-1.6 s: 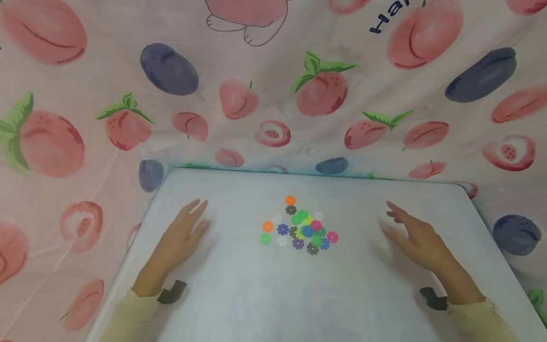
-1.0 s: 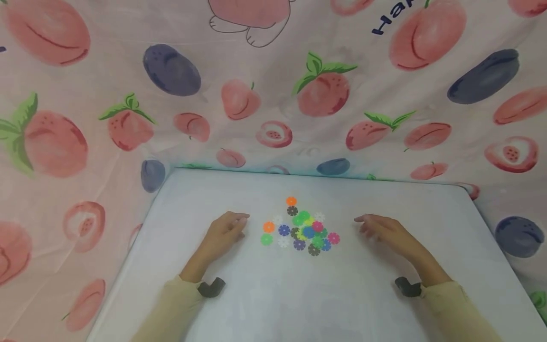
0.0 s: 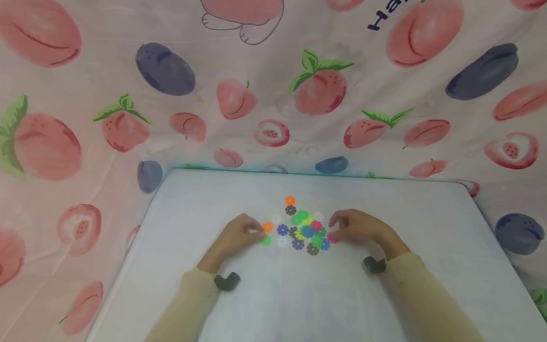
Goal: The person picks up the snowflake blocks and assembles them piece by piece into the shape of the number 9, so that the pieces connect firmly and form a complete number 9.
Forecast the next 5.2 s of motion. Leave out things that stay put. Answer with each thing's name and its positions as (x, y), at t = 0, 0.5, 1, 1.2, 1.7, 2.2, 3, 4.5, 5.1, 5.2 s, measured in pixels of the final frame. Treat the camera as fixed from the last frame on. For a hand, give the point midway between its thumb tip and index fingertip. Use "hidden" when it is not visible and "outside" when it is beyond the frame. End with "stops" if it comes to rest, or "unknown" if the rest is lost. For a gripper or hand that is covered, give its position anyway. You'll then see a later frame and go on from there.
light green snowflake block: (267, 240) (267, 238) (266, 238) (266, 239) (272, 234) (280, 231) (290, 226) (292, 237) (282, 237) (282, 237)
pink snowflake block: (332, 237) (331, 237) (332, 238) (332, 238) (327, 231) (314, 228) (301, 226) (297, 231) (284, 229) (285, 229)
left hand: (265, 232) (266, 238) (265, 238) (265, 238) (273, 229) (281, 226) (290, 219) (293, 231) (285, 230) (284, 229)
right hand: (331, 231) (333, 234) (335, 238) (336, 238) (330, 228) (315, 227) (305, 226) (301, 230) (321, 212) (321, 212)

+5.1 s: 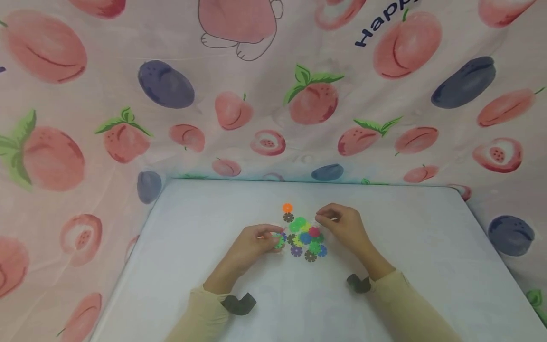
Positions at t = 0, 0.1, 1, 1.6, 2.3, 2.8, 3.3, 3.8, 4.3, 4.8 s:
light green snowflake block: (279, 242) (280, 242) (277, 241) (275, 238) (275, 236) (275, 238) (276, 239) (278, 241) (277, 239) (281, 253)
pink snowflake block: (314, 232) (314, 232) (314, 231) (305, 229) (295, 231) (292, 233) stops
right hand: (317, 217) (317, 218) (316, 232) (307, 226) (298, 231) (297, 232) (301, 236) (302, 238) (299, 234) (295, 233)

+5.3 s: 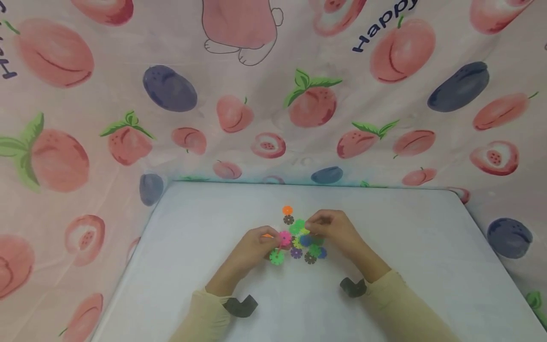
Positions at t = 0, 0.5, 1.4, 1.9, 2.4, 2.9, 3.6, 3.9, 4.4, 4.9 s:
white snowflake block: hidden (315, 225) (317, 225) (315, 223) (306, 225) (299, 230) (297, 234) (297, 235) stops
right hand: (306, 226) (318, 220) (318, 226) (315, 225) (304, 229) (302, 234) (301, 236) (299, 237) (299, 239) (297, 243)

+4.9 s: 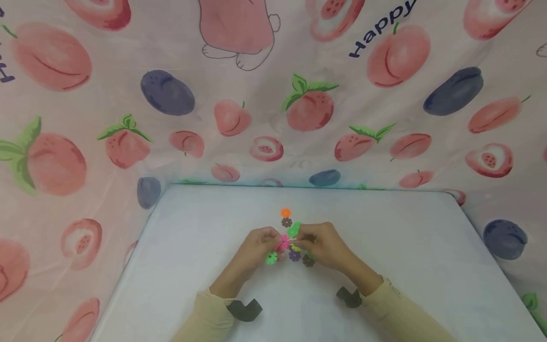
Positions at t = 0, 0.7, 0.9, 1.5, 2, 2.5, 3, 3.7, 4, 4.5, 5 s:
white snowflake block: (292, 240) (280, 232) (280, 232) (280, 231) (278, 234) (280, 237) (283, 241) (286, 241) (286, 243) (286, 244) (279, 237)
teal green snowflake block: (316, 243) (316, 243) (316, 243) (316, 242) (312, 239) (304, 232) (298, 234) (296, 236) (294, 238) (292, 238) (287, 229)
left hand: (283, 242) (279, 232) (281, 232) (281, 231) (279, 234) (280, 238) (282, 240) (288, 242) (286, 243) (286, 245) (280, 234)
right hand: (295, 246) (311, 226) (312, 231) (317, 241) (317, 236) (308, 230) (301, 233) (300, 236) (299, 238) (298, 238) (307, 232)

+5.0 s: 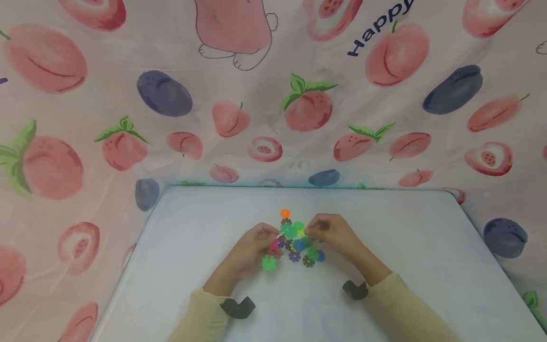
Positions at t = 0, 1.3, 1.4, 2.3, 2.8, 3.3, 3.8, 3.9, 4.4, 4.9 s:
light green snowflake block: (268, 263) (273, 273) (273, 274) (272, 279) (274, 280) stops
pink snowflake block: (272, 253) (272, 264) (272, 265) (272, 270) stops
pink snowflake block: (275, 246) (270, 254) (270, 255) stops
teal green snowflake block: (286, 230) (280, 235) (280, 236) (285, 242) stops
light green snowflake block: (312, 254) (310, 248) (310, 245) (302, 234) (297, 236) stops
right hand: (306, 233) (309, 249) (308, 247) (304, 235) (301, 238) stops

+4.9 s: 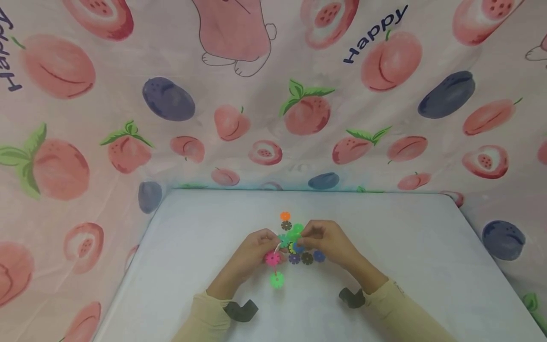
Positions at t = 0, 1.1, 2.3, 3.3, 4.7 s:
light green snowflake block: (277, 280) (272, 283) (277, 272) (273, 285) (265, 281)
white snowflake block: (277, 248) (277, 251) (264, 246) hidden hidden
teal green snowflake block: (285, 240) (285, 244) (268, 237) (280, 243) (273, 242)
light green snowflake block: (295, 237) (293, 239) (272, 231) (282, 239) (284, 242)
blue snowflake block: (320, 256) hidden (319, 256) (308, 246) (294, 242)
left hand: (280, 242) (282, 244) (270, 234) (283, 241) (285, 245)
right hand: (300, 241) (296, 246) (318, 255) (311, 243) (297, 242)

